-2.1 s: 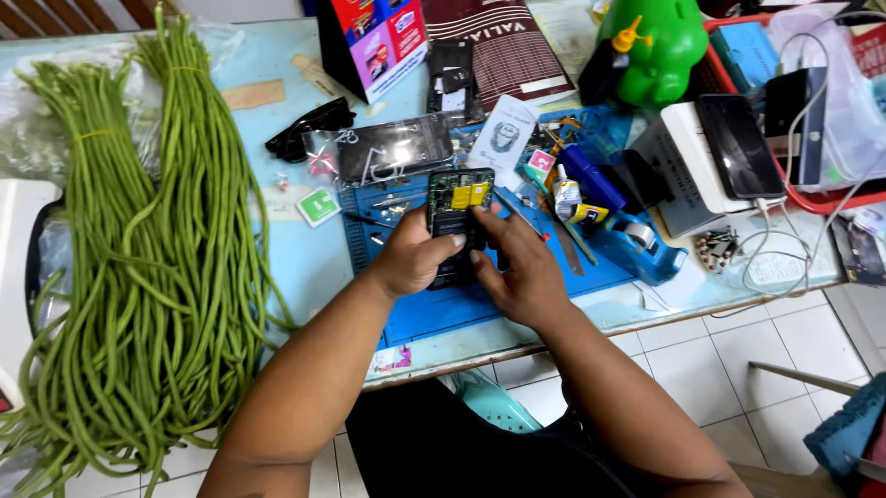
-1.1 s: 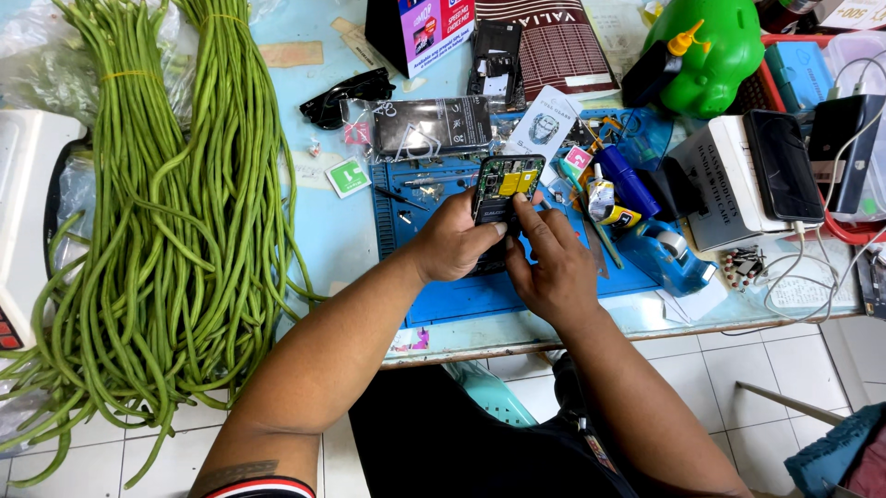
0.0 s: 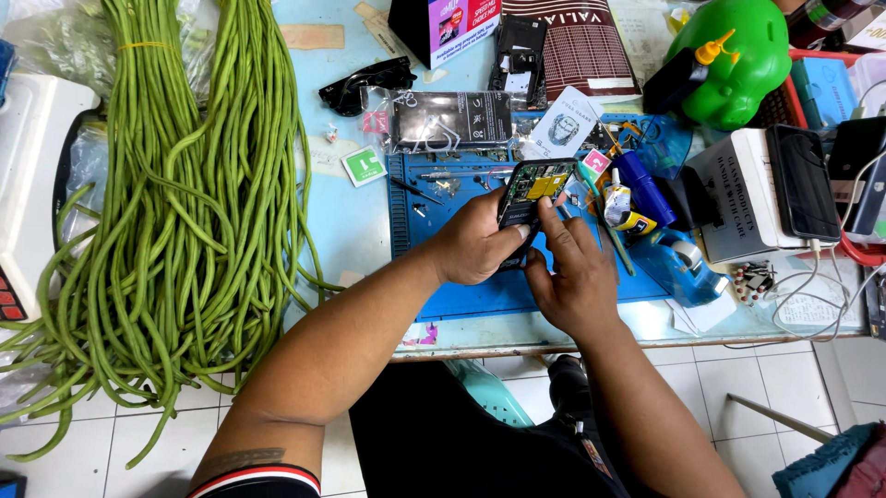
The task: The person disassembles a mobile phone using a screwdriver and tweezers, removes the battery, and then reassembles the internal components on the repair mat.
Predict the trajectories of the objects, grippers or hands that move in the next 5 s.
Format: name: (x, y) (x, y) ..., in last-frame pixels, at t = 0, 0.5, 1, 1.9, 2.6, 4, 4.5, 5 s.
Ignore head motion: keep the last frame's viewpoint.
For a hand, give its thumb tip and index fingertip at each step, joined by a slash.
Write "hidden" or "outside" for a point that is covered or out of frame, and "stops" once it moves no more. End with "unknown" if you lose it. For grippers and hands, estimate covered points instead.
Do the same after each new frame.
opened smartphone: (529, 210) (536, 211) (536, 200) (534, 206) (515, 196) (494, 188) (468, 181) (476, 197)
left hand: (526, 228)/(555, 195) (530, 230)/(562, 195) (531, 227)/(558, 193) (521, 232)/(556, 197) (508, 216)/(540, 183) (499, 168)/(502, 139) (453, 144)/(469, 125) (436, 156)/(483, 130)
right hand: (534, 255)/(543, 201) (535, 259)/(545, 204) (533, 256)/(542, 202) (541, 259)/(542, 208) (511, 256)/(527, 193) (591, 202)/(596, 200) (540, 251)/(539, 240) (503, 274)/(526, 202)

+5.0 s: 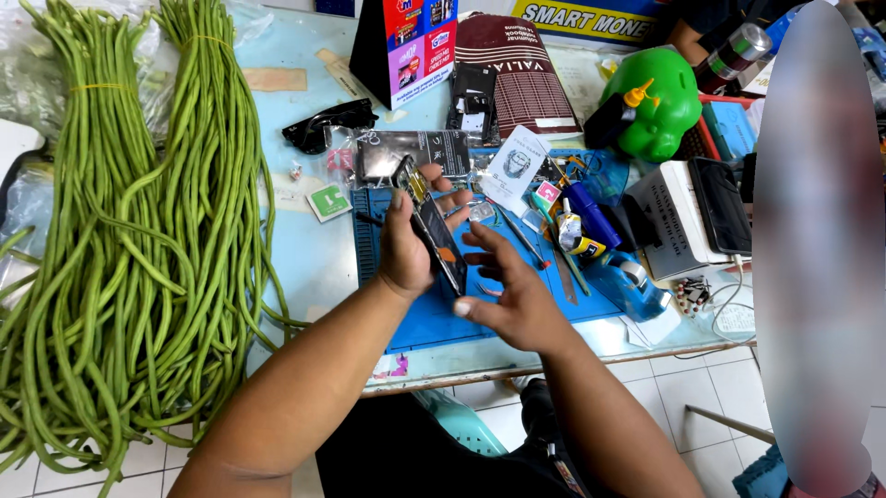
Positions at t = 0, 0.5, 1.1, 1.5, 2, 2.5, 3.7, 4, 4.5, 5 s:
opened smartphone: (432, 228) (435, 267) (397, 289) stops
black motherboard cover: (471, 113) (471, 113) (471, 113) (468, 118) (471, 124) (434, 224) (379, 283) (371, 287) (394, 273) (435, 211)
left hand: (393, 191)/(435, 167) (298, 181)/(364, 125) (307, 147)/(323, 148) (309, 153)/(324, 155) (333, 153)/(342, 157) (418, 197)/(418, 193) (388, 188)/(386, 185) (392, 185)/(387, 182) (404, 232)/(406, 231) (421, 210)/(415, 208)
right hand: (461, 300)/(478, 232) (457, 329)/(466, 247) (494, 215)/(494, 201) (473, 123)/(470, 98) (483, 122)/(482, 113) (457, 219)/(450, 207) (393, 311)/(389, 259) (383, 315)/(385, 267) (407, 299)/(407, 239) (437, 243)/(461, 194)

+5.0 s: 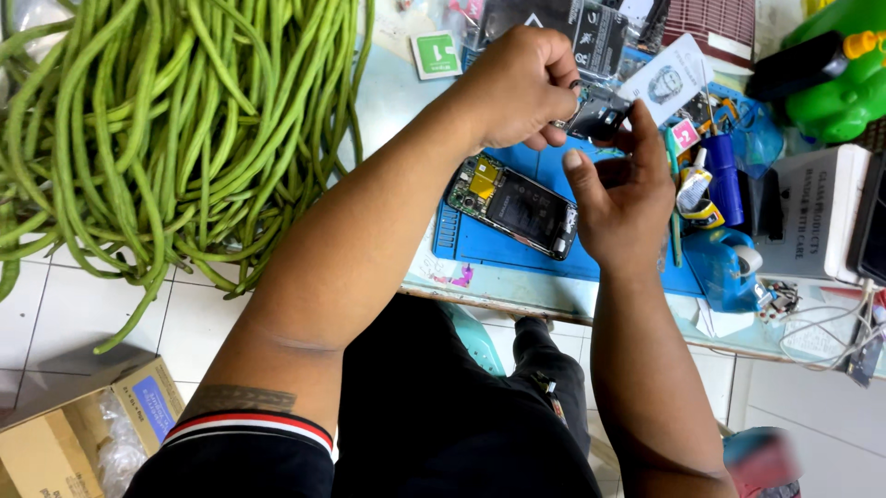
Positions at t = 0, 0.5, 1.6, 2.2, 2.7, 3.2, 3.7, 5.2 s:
opened smartphone: (514, 206) (514, 206) (514, 206) (514, 206) (514, 206) (514, 206) (514, 206) (540, 219)
black motherboard cover: (598, 116) (573, 139) (465, 173) (461, 178) (461, 177) (458, 176) (456, 180) (493, 193)
left hand: (577, 107)/(569, 100) (588, 84)/(534, 109) (557, 37)/(520, 60) (558, 41)/(523, 60) (560, 43)/(525, 65) (561, 45)/(528, 64) (560, 47)/(528, 66) (500, 163)/(528, 95)
right hand: (570, 159)/(635, 106) (534, 184)/(589, 109) (470, 210)/(483, 147) (490, 208)/(495, 156) (476, 211)/(488, 156) (468, 207)/(483, 150) (460, 210)/(475, 149) (797, 324)/(827, 314)

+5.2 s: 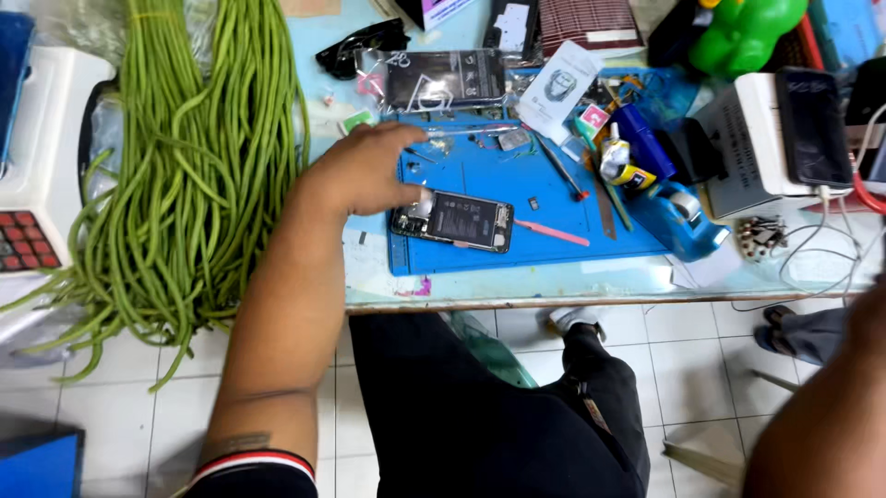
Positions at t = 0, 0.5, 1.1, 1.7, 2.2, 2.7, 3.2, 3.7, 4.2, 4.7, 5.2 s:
opened smartphone: (453, 219) (456, 208) (496, 217) (489, 216) (488, 216) (479, 208) (480, 200) (473, 199) (467, 200) (469, 198) (458, 198)
black motherboard cover: (414, 210) (413, 195) (452, 209) (448, 211) (449, 213) (444, 213) (447, 208) (442, 211) (441, 209) (442, 206) (434, 207)
pink tweezers: (552, 232) (527, 216) (579, 207) (594, 220) stops
left hand: (417, 186)/(423, 128) (397, 233)/(427, 166) (443, 243)/(468, 182) (433, 246)/(450, 194) (433, 237)/(450, 196) (431, 234)/(449, 195) (441, 237)/(456, 200) (435, 241)/(449, 182) (406, 224)/(426, 218) stops
right hand: (798, 249)/(826, 230) (540, 224)/(553, 223) (589, 221)/(601, 220) (511, 245)/(521, 212) (514, 244)/(527, 218) (472, 259)/(457, 234) (466, 256)/(457, 232) (454, 254)/(452, 211) (453, 251)/(453, 214) (452, 255)/(430, 221) (454, 252)/(439, 217)

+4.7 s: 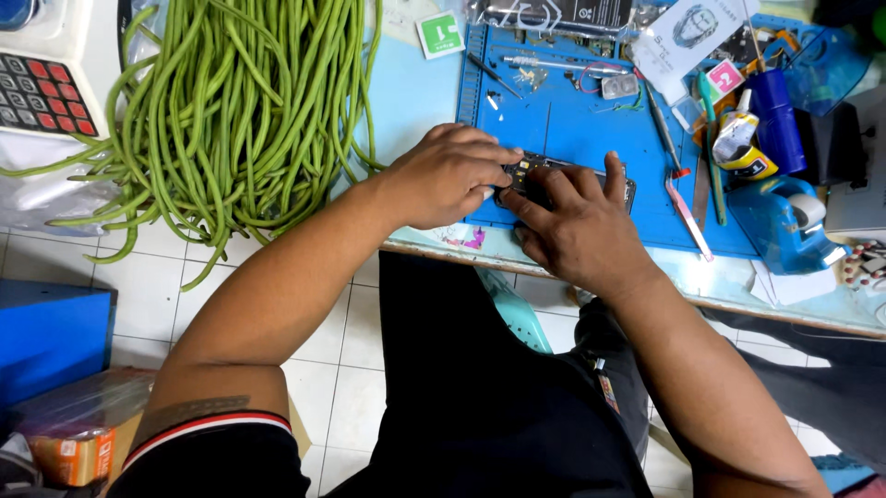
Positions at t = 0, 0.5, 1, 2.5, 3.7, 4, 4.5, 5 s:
opened smartphone: (561, 180) (551, 179) (555, 181) (559, 176) (556, 182) (572, 181) (551, 165) (535, 168)
black motherboard cover: (521, 180) (512, 180) (520, 180) (516, 179) (516, 168) (531, 165) (519, 162) (514, 167)
left hand: (484, 193)/(504, 186) (483, 195)/(501, 184) (495, 199)/(500, 188) (494, 204)/(515, 186) (505, 176)/(528, 150) (507, 178)/(531, 153) (501, 188)/(517, 144) (493, 188)/(504, 148)
right hand: (522, 237)/(505, 196) (525, 235)/(517, 193) (539, 242)/(521, 213) (546, 241)/(528, 206) (554, 248)/(540, 220) (562, 248)/(551, 216) (537, 229)/(531, 194) (533, 187)/(533, 152)

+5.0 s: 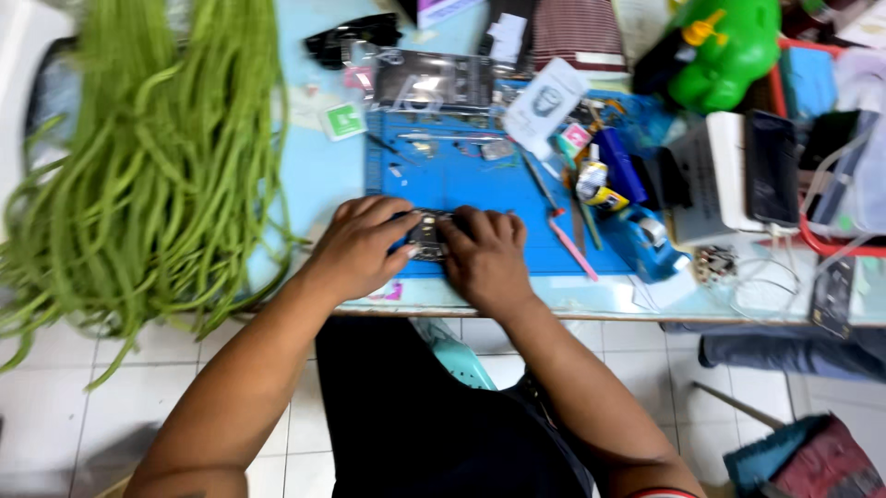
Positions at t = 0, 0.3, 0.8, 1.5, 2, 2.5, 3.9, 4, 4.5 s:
opened smartphone: (446, 235) (460, 239) (471, 245) stops
precision screwdriver with red cap: (540, 181) (540, 181) (543, 185) (599, 220) (585, 199) (574, 198) stops
left hand: (412, 255)/(418, 220) (415, 253)/(422, 218) (417, 263)/(423, 224) (422, 268)/(424, 225) stops
right hand: (447, 251)/(443, 222) (467, 257)/(469, 235) (554, 217)/(570, 219) (614, 213)/(626, 209) (569, 208)/(627, 173) (558, 206)/(614, 173) (559, 209)/(613, 177) (558, 209)/(613, 177) (553, 211)/(606, 177)

